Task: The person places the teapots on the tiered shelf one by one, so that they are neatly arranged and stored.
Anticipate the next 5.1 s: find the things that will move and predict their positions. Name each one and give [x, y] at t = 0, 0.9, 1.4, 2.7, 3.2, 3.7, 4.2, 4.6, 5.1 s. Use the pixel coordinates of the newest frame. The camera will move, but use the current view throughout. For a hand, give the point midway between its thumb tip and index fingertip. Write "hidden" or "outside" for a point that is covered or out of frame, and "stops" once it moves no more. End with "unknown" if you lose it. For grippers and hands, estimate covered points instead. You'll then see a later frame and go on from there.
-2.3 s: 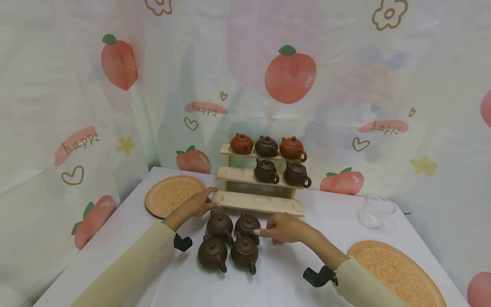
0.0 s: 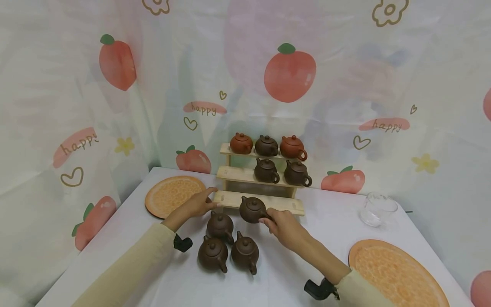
dark brown clay teapot: [252, 210] [237, 173] [236, 169] stops
dark brown clay teapot: [245, 252] [245, 252] [245, 252] [245, 252] [247, 252] [250, 253] [271, 252] [285, 247] [295, 221]
right hand: [272, 223] [252, 183] [250, 178] [262, 272] [266, 268] [270, 266] [291, 267] [305, 262] [314, 237]

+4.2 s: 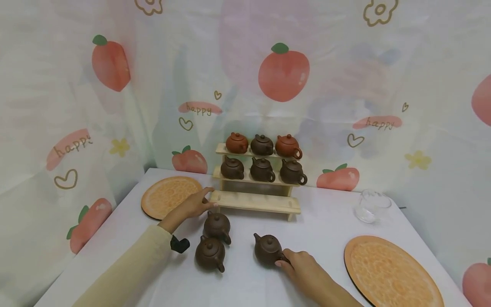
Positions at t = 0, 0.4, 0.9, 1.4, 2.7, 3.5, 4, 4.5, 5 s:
dark brown clay teapot: [268, 250] [281, 245] [290, 219] [291, 202] stops
right hand: [288, 265] [301, 259] [310, 235] [310, 217] [309, 218] [247, 244] [245, 238] stops

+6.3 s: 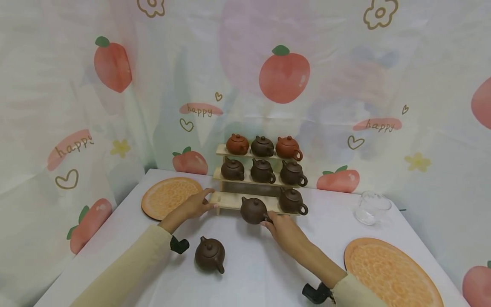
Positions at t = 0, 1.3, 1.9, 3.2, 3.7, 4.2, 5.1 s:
dark brown clay teapot: [254, 211] [259, 197] stops
dark brown clay teapot: [209, 254] [209, 254] [209, 254] [211, 255] [211, 255] [217, 254] [233, 207]
right hand: [274, 225] [276, 208] [280, 224] [235, 266] [236, 266] [242, 262] [251, 220]

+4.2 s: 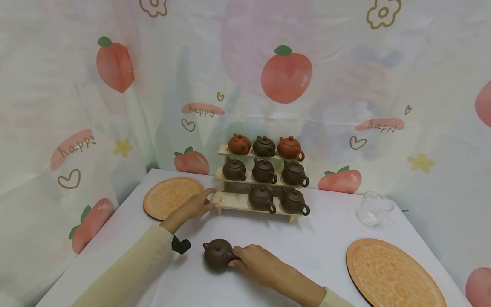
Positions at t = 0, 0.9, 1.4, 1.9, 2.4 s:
dark brown clay teapot: [219, 254] [235, 207] [231, 199] stops
right hand: [244, 263] [253, 220] [246, 208] stops

